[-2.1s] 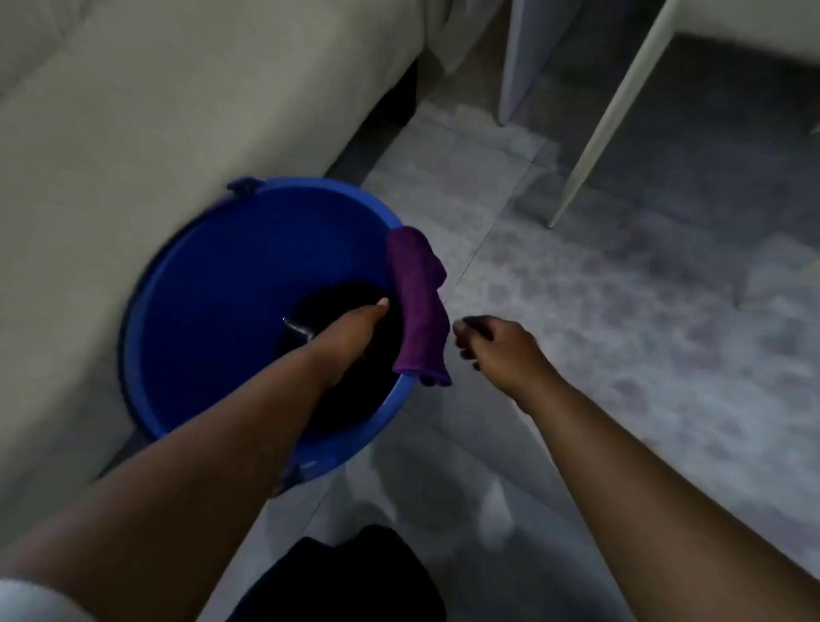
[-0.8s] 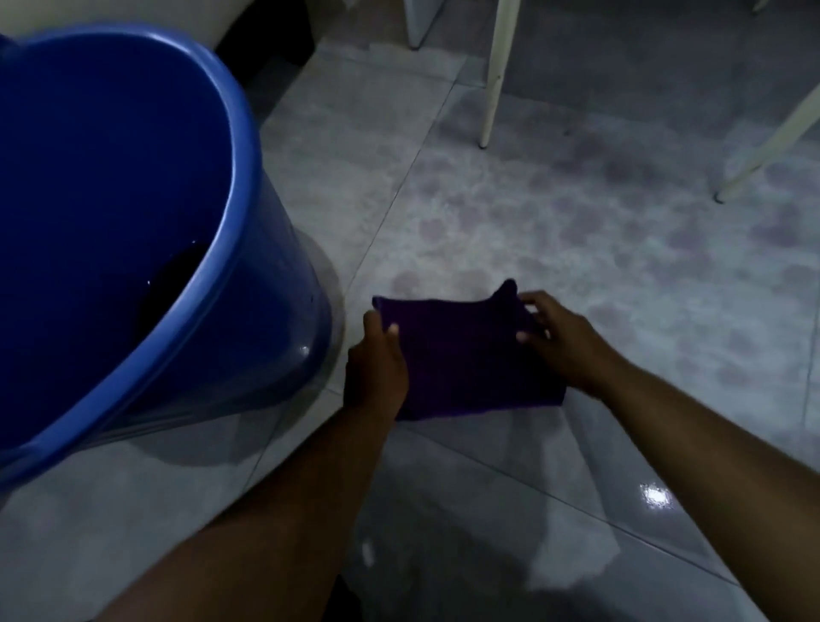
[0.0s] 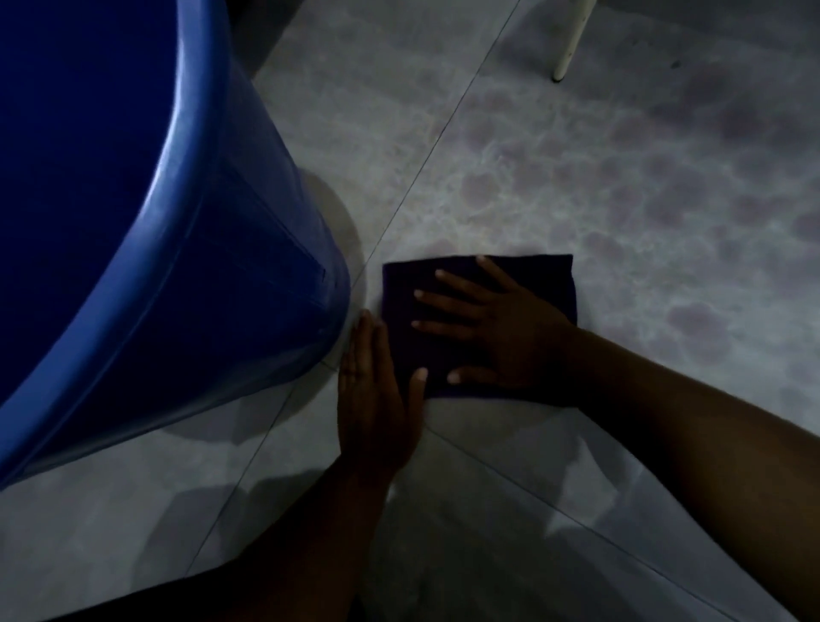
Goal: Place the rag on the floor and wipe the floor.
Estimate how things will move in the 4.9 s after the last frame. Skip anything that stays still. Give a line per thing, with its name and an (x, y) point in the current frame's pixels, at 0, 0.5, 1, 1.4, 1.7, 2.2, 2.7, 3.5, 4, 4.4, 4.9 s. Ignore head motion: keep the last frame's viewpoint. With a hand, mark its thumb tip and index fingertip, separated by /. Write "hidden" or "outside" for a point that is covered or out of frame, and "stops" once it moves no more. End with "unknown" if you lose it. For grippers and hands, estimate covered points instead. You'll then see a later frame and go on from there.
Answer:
purple rag: (478, 327) (437, 166) (508, 319) (630, 385) (530, 205) (471, 61) (476, 26) (523, 170) (677, 485) (679, 277) (673, 72)
left hand: (420, 363)/(380, 321) (423, 367)/(387, 319) (412, 337)/(384, 312) (459, 279)/(431, 244) (454, 267)/(417, 233) (467, 259)/(417, 226) (467, 260)/(419, 229) (460, 260)/(416, 223) (447, 267)/(416, 228) (529, 229)/(509, 199) (566, 199)/(524, 160)
right hand: (448, 372)/(418, 317) (397, 198)/(386, 148) (469, 359)/(452, 299) (604, 434)/(560, 373) (488, 237)/(466, 187) (427, 82)/(426, 38) (416, 40)/outside (473, 191)/(481, 143) (655, 503)/(609, 477) (633, 320)/(613, 255) (611, 74)/(638, 27)

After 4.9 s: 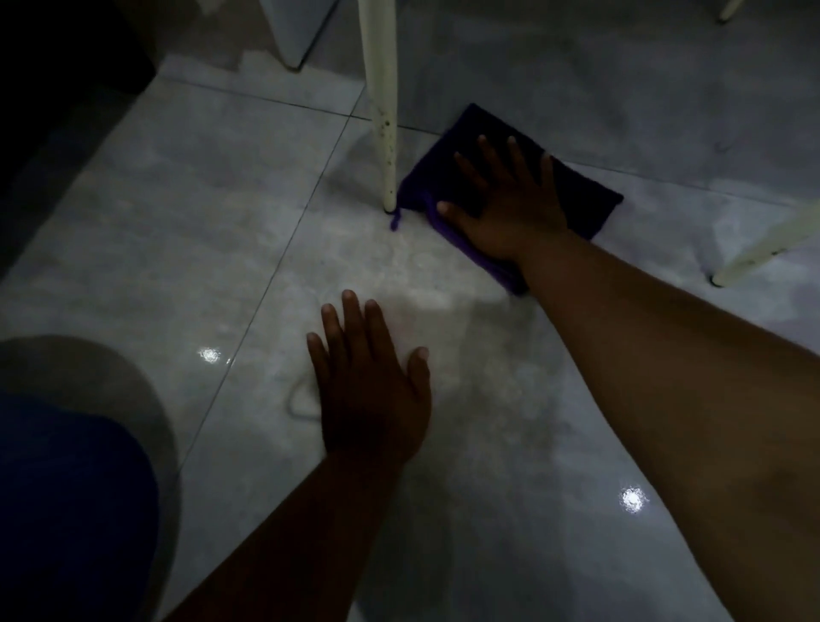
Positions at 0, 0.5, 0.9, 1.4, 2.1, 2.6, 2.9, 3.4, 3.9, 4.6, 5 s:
purple rag: (502, 196) (513, 170) (669, 208) (541, 460) outside (778, 557) (774, 383) outside outside (752, 188) outside
left hand: (418, 348)/(367, 304) (418, 353)/(368, 305) (420, 350)/(368, 305) (392, 339)/(354, 302) (469, 500)/(434, 433) (550, 493)/(512, 427) (594, 470)/(563, 393) (588, 473)/(554, 402) (693, 369)/(657, 301) (704, 369)/(670, 295) (701, 367)/(666, 294)
right hand: (441, 204)/(460, 153) (458, 187)/(474, 136) (603, 186)/(660, 160) (509, 526)/(484, 429) outside (718, 610)/(693, 492) (711, 400)/(720, 322) outside outside (685, 193)/(694, 139) (765, 198)/(805, 162)

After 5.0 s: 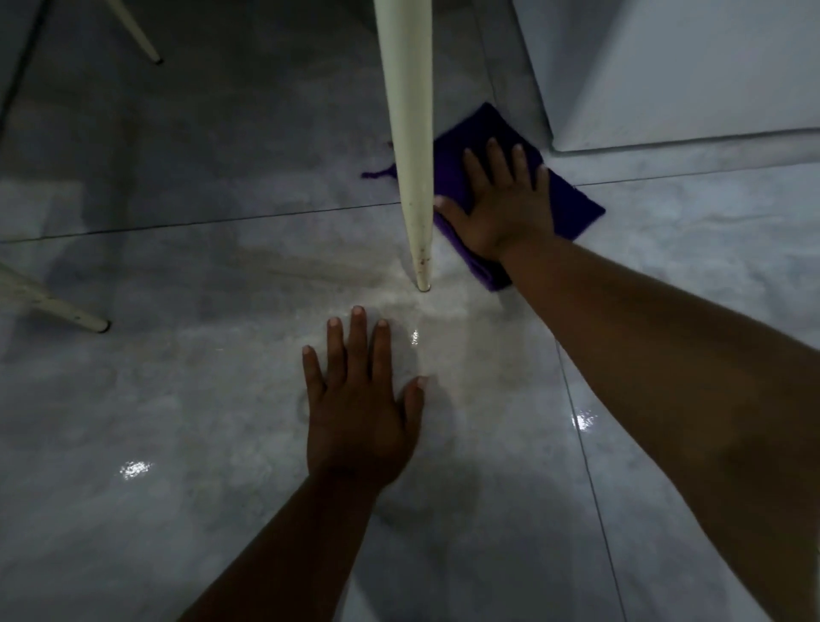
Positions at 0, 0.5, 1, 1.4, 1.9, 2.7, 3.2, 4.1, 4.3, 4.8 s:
purple rag: (497, 195) outside outside (656, 246) (772, 261) outside (435, 465) (251, 471) (105, 605) outside
left hand: (420, 376)/(379, 317) (420, 381)/(381, 326) (549, 406)/(511, 342) (554, 399)/(516, 335) (553, 388)/(513, 322) (434, 594)/(389, 508) outside/(139, 590) outside outside outside
right hand: (441, 198)/(471, 153) outside/(692, 601) (745, 520)/(741, 425) (598, 259)/(609, 201) (708, 240)/(757, 211) outside (356, 499)/(388, 404) (168, 524)/(196, 416) outside/(29, 589) outside

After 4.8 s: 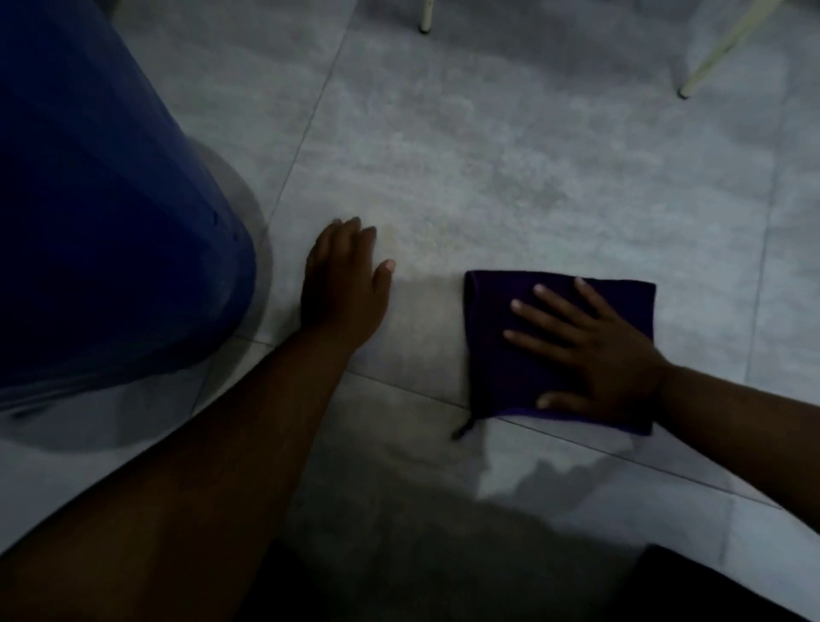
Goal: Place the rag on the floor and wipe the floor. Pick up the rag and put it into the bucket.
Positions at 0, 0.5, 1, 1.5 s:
purple rag: (561, 350) (582, 351) outside hidden
left hand: (385, 263)/(368, 234) (523, 337)/(495, 317) outside unknown
right hand: (534, 400)/(508, 332) (616, 334)/(652, 320) outside unknown

